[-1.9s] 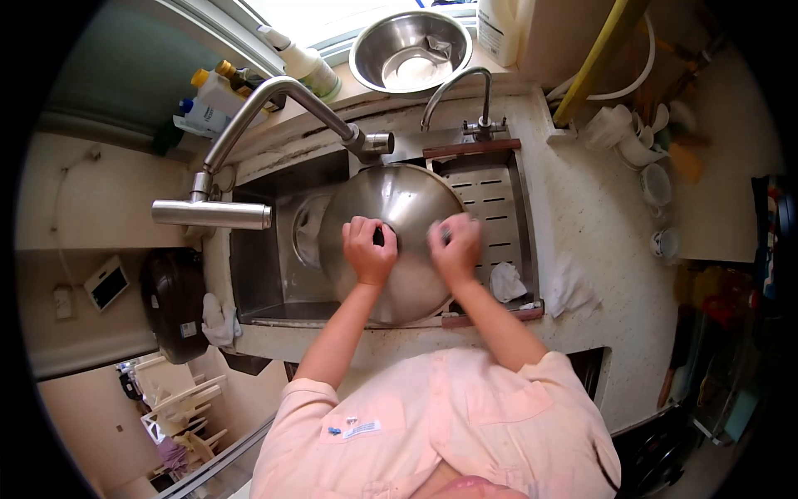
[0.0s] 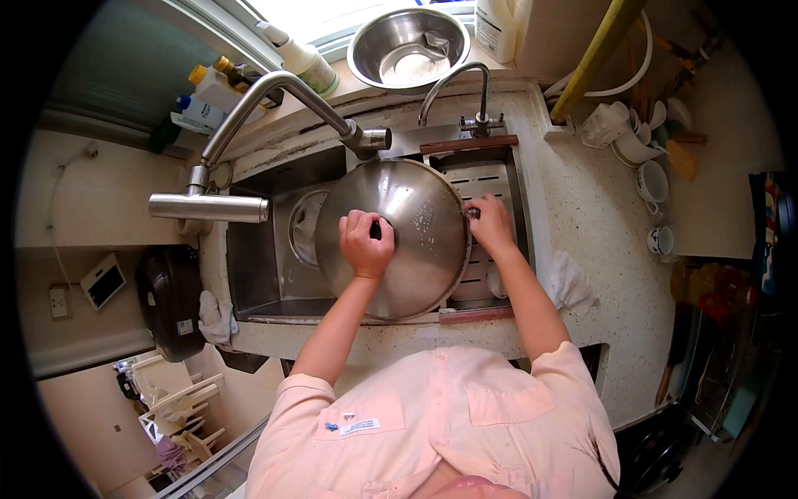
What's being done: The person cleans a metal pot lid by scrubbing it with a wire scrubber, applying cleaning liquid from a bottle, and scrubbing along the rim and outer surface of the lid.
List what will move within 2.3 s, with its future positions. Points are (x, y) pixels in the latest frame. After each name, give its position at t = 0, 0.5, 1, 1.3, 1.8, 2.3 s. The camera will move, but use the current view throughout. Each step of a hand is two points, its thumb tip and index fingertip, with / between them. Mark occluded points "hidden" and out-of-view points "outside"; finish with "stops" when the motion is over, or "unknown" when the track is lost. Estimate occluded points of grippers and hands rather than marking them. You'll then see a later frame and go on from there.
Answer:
round metal pot lid: hidden hidden (394, 240) (395, 243) (393, 251) (387, 261)
wire scrubber: (473, 213) (458, 183) (476, 224) (475, 226) (474, 232) (471, 289)
right hand: (469, 213)/(466, 208) (458, 189)/(453, 184) (470, 228)/(469, 222) (470, 227)/(469, 222) (470, 236)/(468, 229) (469, 292)/(469, 283)

